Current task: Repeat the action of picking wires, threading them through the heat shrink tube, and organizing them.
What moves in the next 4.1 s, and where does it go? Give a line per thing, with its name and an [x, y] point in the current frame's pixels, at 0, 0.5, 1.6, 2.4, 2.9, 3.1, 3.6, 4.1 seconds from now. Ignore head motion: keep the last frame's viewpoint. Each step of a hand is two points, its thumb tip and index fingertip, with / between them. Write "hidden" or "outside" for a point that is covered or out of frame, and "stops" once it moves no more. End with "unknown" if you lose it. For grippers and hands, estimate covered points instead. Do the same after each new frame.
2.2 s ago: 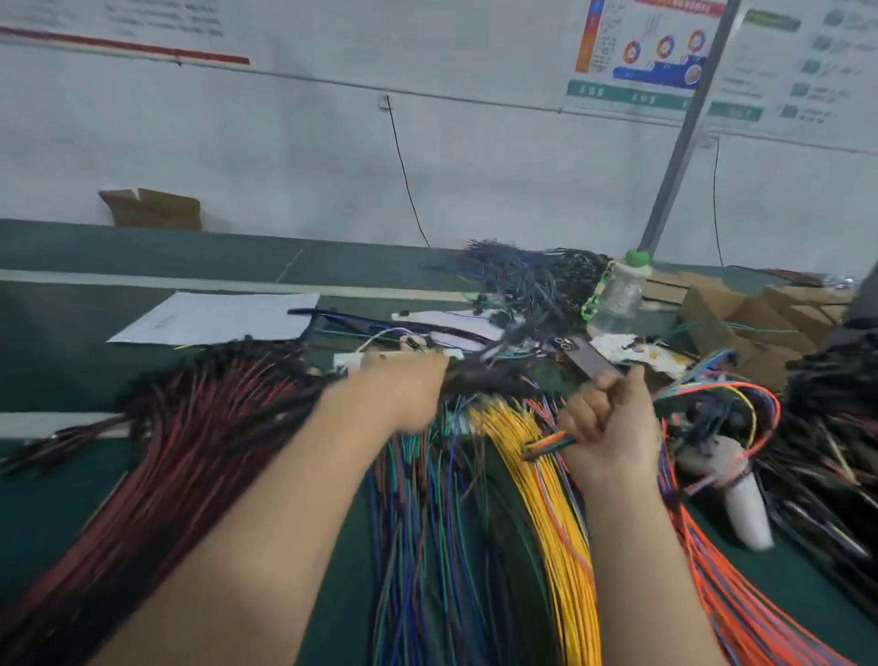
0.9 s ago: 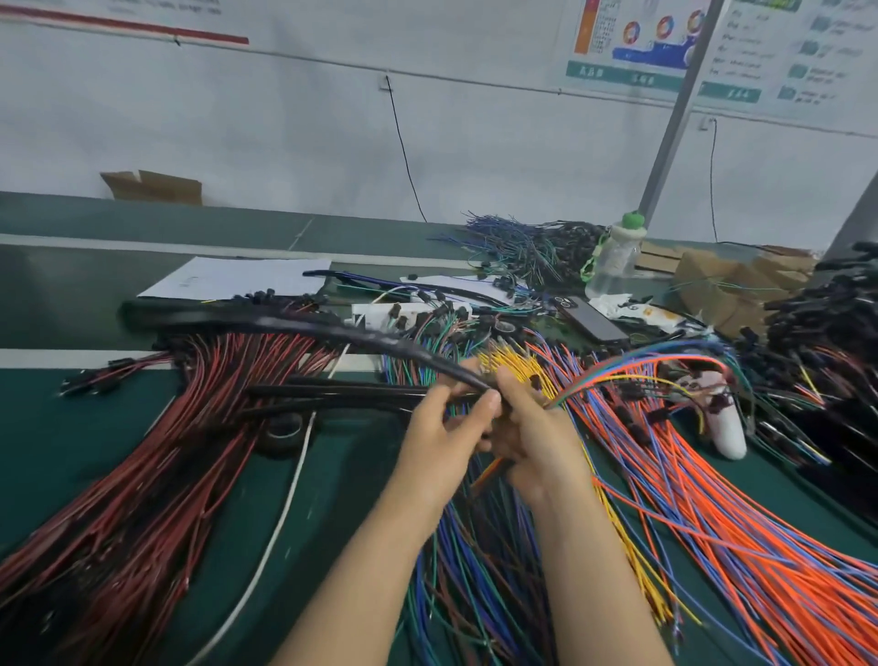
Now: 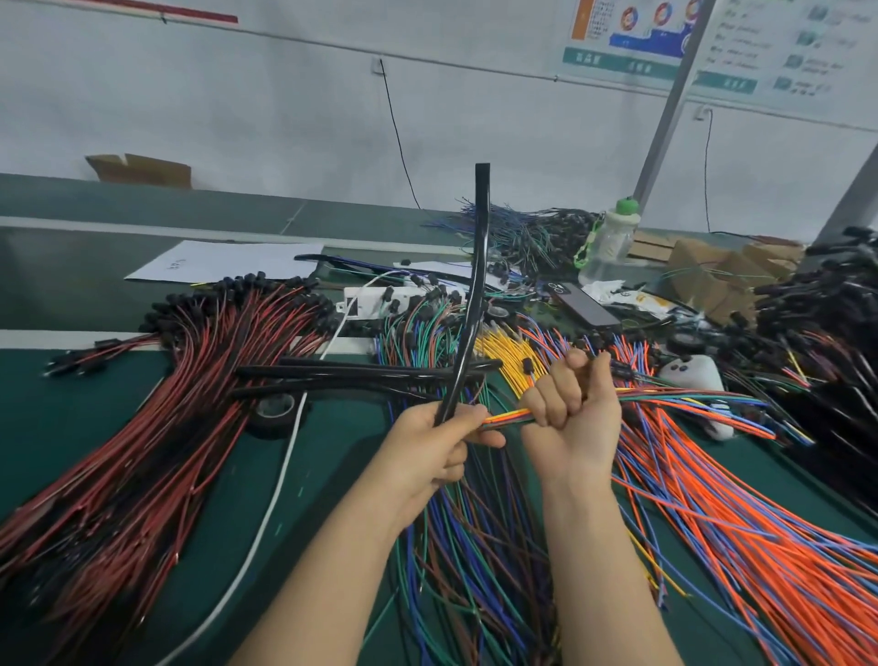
black heat shrink tube: [476, 295] [434, 296] [428, 307] [431, 323] [430, 295] [370, 289] [343, 374] [362, 395]
multicolored wire bundle: [672, 398] [661, 424] [658, 435] [658, 441] [660, 436] [667, 439] [672, 447] [677, 448]
left hand: [481, 408]/[483, 419] [480, 390]/[501, 399] [485, 380]/[513, 387] [472, 380]/[509, 389] [491, 392]/[506, 402] [431, 356]/[459, 372] [455, 377]/[477, 378] [489, 390]/[495, 404]
right hand: [600, 349]/[574, 364] [621, 374]/[600, 382] [593, 372]/[582, 381] [591, 368]/[578, 380] [568, 355]/[557, 379] [593, 361]/[576, 376] [603, 366]/[589, 380] [611, 369]/[597, 383]

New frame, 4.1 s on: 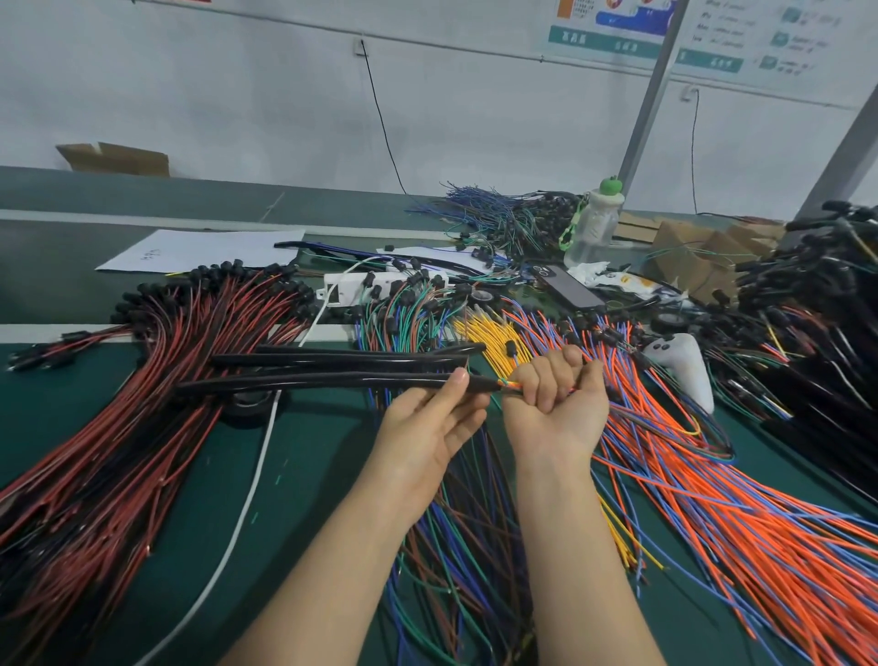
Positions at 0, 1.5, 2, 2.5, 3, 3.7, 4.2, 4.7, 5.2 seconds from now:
black heat shrink tube: [336, 380] [279, 377] [410, 283] [403, 303] [322, 370] [324, 384] [328, 398] [269, 385] [273, 406]
multicolored wire bundle: [654, 424] [657, 421] [639, 399] [642, 415] [644, 415] [642, 413] [621, 394] [521, 378] [449, 372]
left hand: [467, 372]/[473, 385] [447, 381]/[451, 382] [480, 382]/[483, 399] [474, 383]/[480, 388] [422, 350]/[451, 370] [442, 360]/[463, 377] [472, 371]/[487, 367] [429, 356]/[448, 363] [440, 362]/[457, 370]
right hand: [590, 348]/[575, 361] [605, 351]/[576, 358] [577, 333]/[539, 352] [583, 339]/[551, 354] [581, 341]/[556, 355] [590, 344]/[559, 357] [565, 335]/[507, 338] [548, 340]/[509, 355] [504, 337]/[476, 363]

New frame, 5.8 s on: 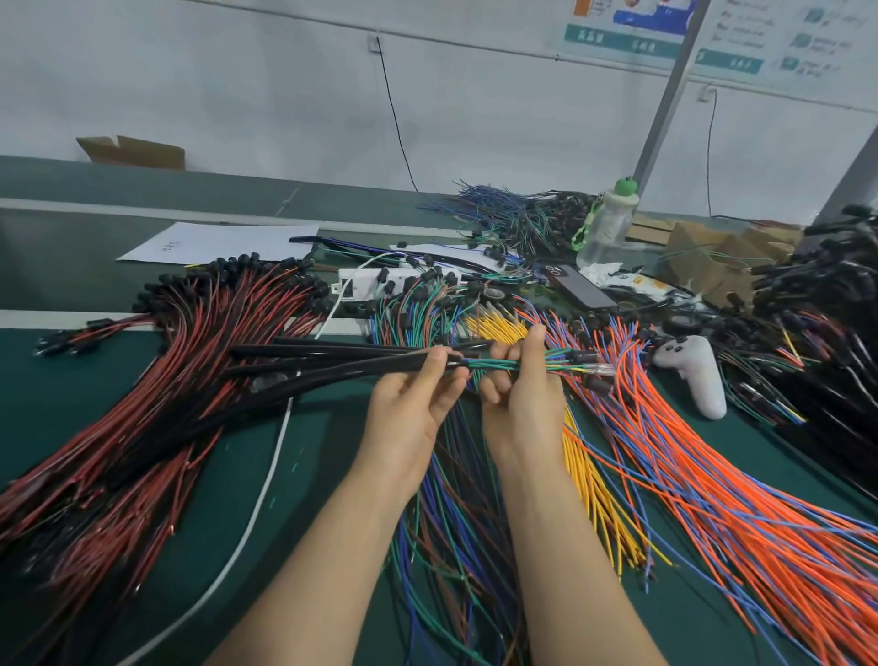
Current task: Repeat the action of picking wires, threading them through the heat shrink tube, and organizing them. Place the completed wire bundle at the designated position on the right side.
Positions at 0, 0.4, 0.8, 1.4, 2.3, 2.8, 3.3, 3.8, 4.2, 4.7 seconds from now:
black heat shrink tube: [281, 393] [295, 378] [324, 376] [332, 370] [356, 378] [715, 167] outside hidden hidden hidden
multicolored wire bundle: [405, 363] [367, 358] [324, 376] [323, 371] [342, 383] [710, 189] outside hidden hidden hidden
left hand: [443, 352]/[460, 355] [411, 339]/[419, 332] [429, 346]/[446, 343] [437, 347]/[454, 344] [444, 359]/[433, 353] unknown
right hand: [533, 328]/[510, 354] [546, 331]/[519, 350] [506, 330]/[470, 329] [507, 330]/[452, 330] [563, 349]/[533, 353] [784, 65]/[760, 62] outside [578, 256]/[567, 255] [361, 368]/[368, 355] [357, 372]/[359, 346]

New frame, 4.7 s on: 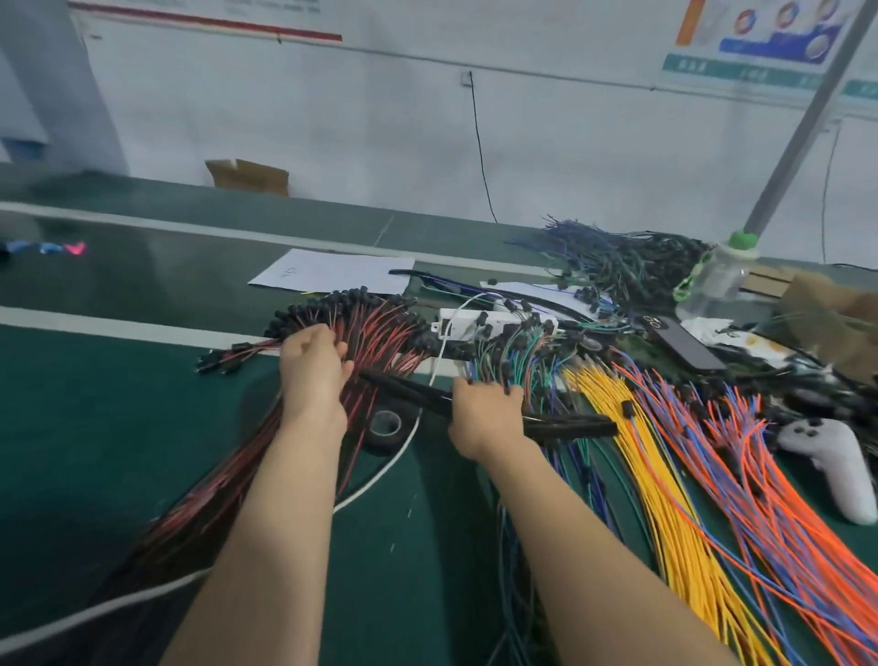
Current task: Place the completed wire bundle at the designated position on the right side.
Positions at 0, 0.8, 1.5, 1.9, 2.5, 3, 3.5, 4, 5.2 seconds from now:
bunch of black heat shrink tubes: [483, 413] [539, 367] stops
handful of red and black wires: hidden [360, 358] [337, 369] [350, 401] [342, 335] [365, 291] [451, 167] [507, 211] [536, 336]
left hand: [325, 333]/[329, 323] [380, 376]/[329, 347] [323, 298]/[320, 303] [347, 352]/[340, 364] [353, 234]/[347, 264] [408, 285]/[401, 297] [432, 222]/[419, 221] [334, 273]/[338, 262] [442, 277]/[435, 282]
right hand: [460, 418]/[462, 391] [395, 365]/[392, 366] [399, 342]/[398, 356] [393, 341]/[389, 360] [404, 245]/[354, 290] [422, 175]/[432, 178] [532, 100]/[556, 89] [583, 97]/[611, 109] [556, 258]/[561, 256]

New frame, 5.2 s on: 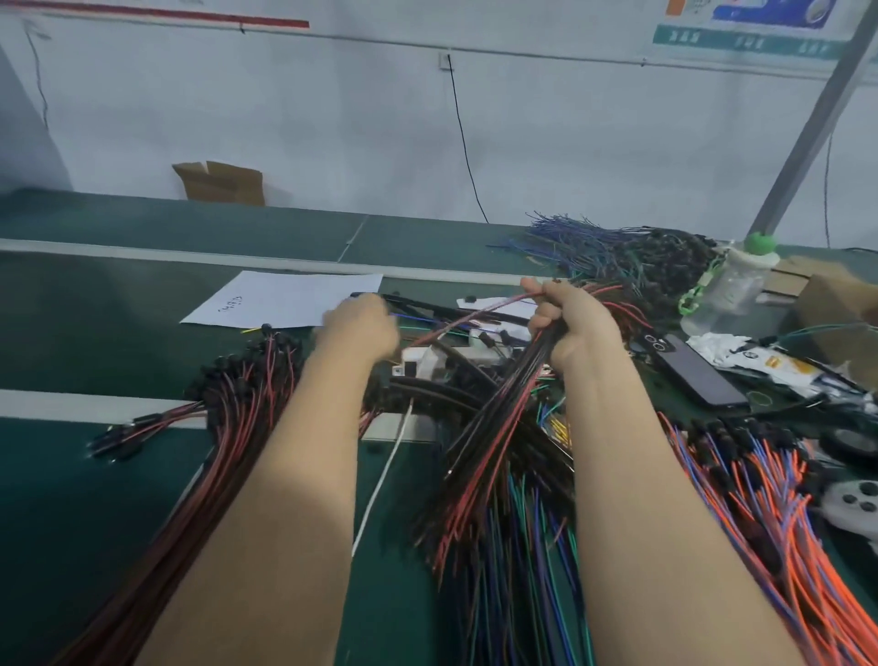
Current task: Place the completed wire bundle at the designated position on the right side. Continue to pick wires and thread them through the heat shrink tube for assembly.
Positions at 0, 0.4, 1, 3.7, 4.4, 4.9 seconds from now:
bunch of black heat shrink tubes: [528, 437] [528, 437] [528, 437] [528, 437] [510, 423] [633, 431]
handful of red and black wires: [514, 391] [508, 390] [513, 358] hidden hidden hidden
single red and black wire pair: hidden hidden hidden hidden [429, 573] [440, 596]
left hand: [396, 318]/[390, 323] [344, 320]/[354, 327] [538, 254]/[522, 264] outside [250, 457]/[257, 444] [429, 512]/[388, 543]
right hand: [536, 290]/[541, 290] [531, 283]/[528, 278] [557, 227]/[554, 241] outside [522, 470]/[549, 418] [643, 441]/[683, 409]

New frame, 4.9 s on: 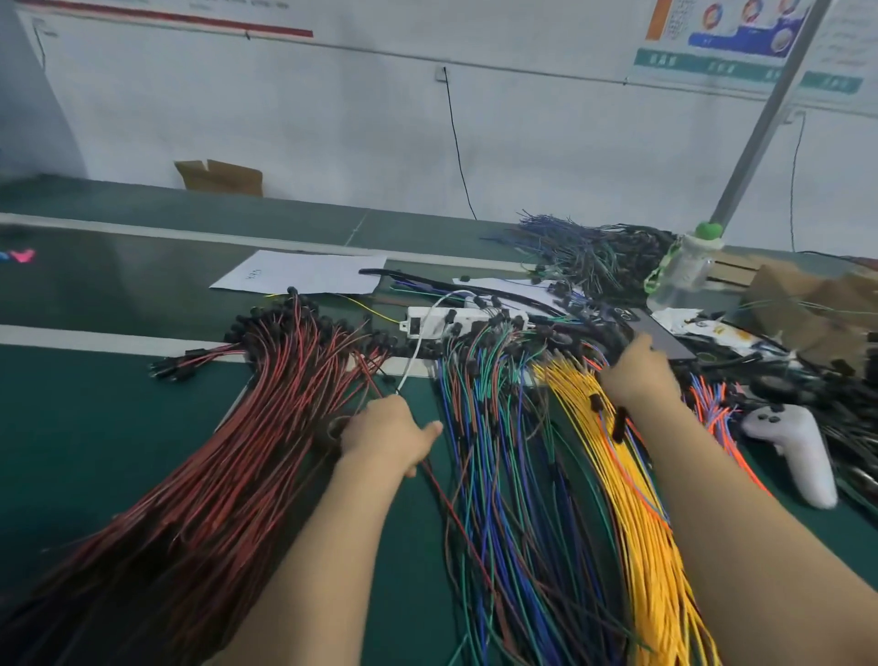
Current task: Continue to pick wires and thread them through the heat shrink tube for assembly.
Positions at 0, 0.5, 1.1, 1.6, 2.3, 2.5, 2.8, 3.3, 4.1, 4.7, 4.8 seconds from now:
bunch of black heat shrink tubes: [597, 363] [611, 381] stops
single red and black wire pair: [442, 494] [405, 467] [280, 484] hidden hidden hidden hidden hidden hidden hidden hidden
small bunch of blue, green and brown wires: hidden hidden hidden hidden [492, 438] [497, 427] [523, 365] [512, 478] [490, 514] [490, 520] [489, 523]
left hand: [435, 417]/[403, 438] [408, 439]/[393, 427] [308, 360]/[293, 351] [405, 377]/[400, 380] [480, 392]/[485, 406] [509, 405]/[506, 416] [529, 305]/[538, 337] [525, 404]/[550, 425] [501, 440]/[525, 464] [511, 464]/[533, 482] [513, 460]/[536, 484]
right hand: [604, 370]/[637, 347] [426, 405]/[422, 418] [244, 441]/[239, 466] [457, 446]/[490, 436] [496, 395]/[503, 419] [503, 354]/[488, 368] [514, 274]/[499, 275] [510, 382]/[513, 402] [502, 420]/[505, 433] [509, 427]/[515, 449] [515, 427]/[522, 450]

